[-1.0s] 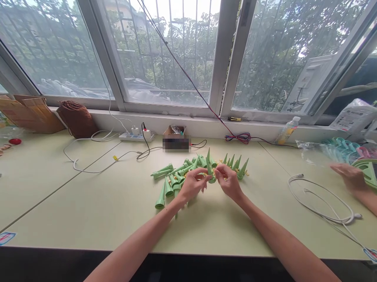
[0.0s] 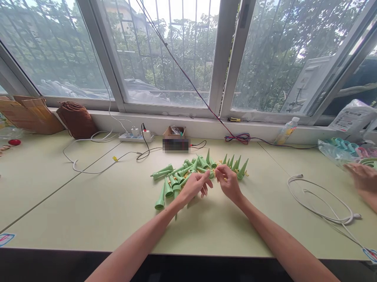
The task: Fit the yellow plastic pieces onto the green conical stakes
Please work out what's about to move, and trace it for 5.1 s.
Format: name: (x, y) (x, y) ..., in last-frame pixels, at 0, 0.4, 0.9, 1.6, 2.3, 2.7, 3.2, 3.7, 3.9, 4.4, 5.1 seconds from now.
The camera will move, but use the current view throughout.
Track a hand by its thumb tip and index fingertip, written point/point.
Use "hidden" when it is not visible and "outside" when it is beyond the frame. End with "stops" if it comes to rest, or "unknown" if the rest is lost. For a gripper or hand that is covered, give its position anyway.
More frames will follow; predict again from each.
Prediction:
left hand: (211, 171)/(213, 189) (216, 180)/(210, 183) (215, 178)/(211, 174) (208, 167)/(214, 186) (213, 178)/(215, 176) (213, 172)/(210, 178) (210, 170)/(212, 187) (215, 178)/(210, 173) (213, 177)/(211, 172) (207, 166)/(213, 186) (216, 180)/(213, 175)

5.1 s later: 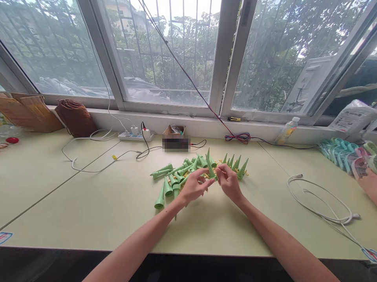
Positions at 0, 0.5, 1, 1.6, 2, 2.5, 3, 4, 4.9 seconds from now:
left hand: (216, 180)/(213, 175) (213, 175)/(210, 168) (211, 169)/(214, 186) (212, 178)/(215, 173) (210, 168)/(210, 182) (214, 174)/(212, 180) (214, 175)/(214, 170) (212, 178)/(213, 171) (208, 167)/(214, 184)

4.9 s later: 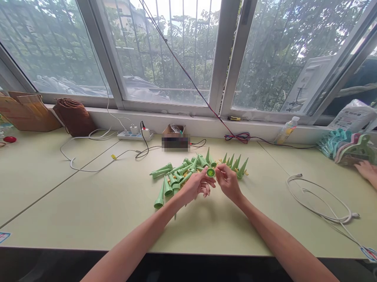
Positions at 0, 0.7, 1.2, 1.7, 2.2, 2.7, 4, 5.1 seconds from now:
left hand: (208, 166)/(214, 184) (210, 178)/(215, 172) (210, 168)/(214, 188) (216, 176)/(212, 181) (214, 175)/(212, 168) (209, 167)/(213, 182) (210, 167)/(209, 187) (205, 165)/(209, 179)

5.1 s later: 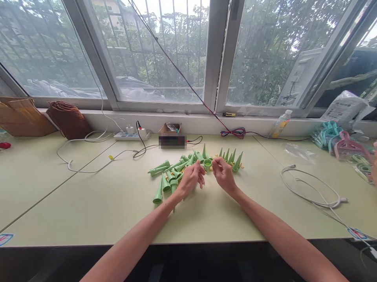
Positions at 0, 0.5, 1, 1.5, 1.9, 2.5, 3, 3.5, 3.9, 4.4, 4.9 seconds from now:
green conical stake with yellow plastic piece: (207, 164) (208, 169) (208, 168) (210, 166) (207, 168) (210, 174) (209, 171) (209, 168) (208, 170) (208, 169) (212, 166)
left hand: (201, 161)/(205, 174) (206, 164)/(209, 176) (209, 173)/(213, 169) (205, 164)/(208, 170) (207, 163)/(210, 178) (209, 168)/(206, 176) (209, 173)/(210, 168) (205, 162)/(209, 179) (209, 168)/(209, 178) (208, 174)/(214, 168) (209, 168)/(207, 164)

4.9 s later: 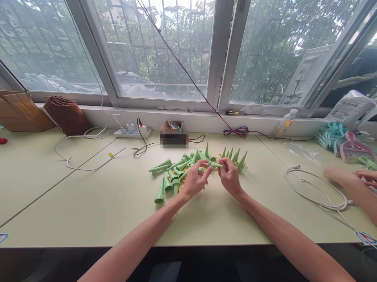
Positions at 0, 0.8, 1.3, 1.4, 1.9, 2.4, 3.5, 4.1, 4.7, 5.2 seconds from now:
left hand: (213, 167)/(210, 163) (217, 175)/(211, 176) (212, 170)/(211, 167) (211, 165)/(209, 172) (211, 166)/(212, 176) (212, 175)/(214, 172) (211, 168)/(208, 177) stops
right hand: (220, 161)/(220, 167) (217, 164)/(217, 170) (217, 162)/(217, 169) (219, 162)/(218, 168) (216, 165)/(217, 170) (215, 164)/(217, 171) (209, 171)/(215, 176) stops

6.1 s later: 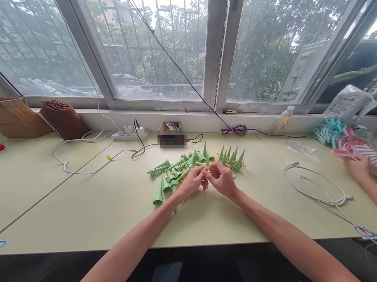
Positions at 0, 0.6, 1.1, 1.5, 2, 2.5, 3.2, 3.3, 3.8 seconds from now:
green conical stake with yellow plastic piece: (207, 163) (208, 164) (205, 162) (208, 164) (205, 168) (209, 174) stops
left hand: (210, 168)/(207, 178) (211, 166)/(206, 178) (208, 167)/(205, 170) (208, 169)/(207, 169) (209, 171)/(205, 175) (212, 176)/(208, 179) (212, 171)/(209, 169) (212, 170)/(208, 166) (201, 164)/(200, 173)
right hand: (205, 172)/(211, 173) (206, 172)/(212, 172) (210, 167)/(213, 170) (197, 191)/(201, 197) (216, 169)/(217, 175) (225, 160)/(223, 158) (223, 168)/(225, 172) stops

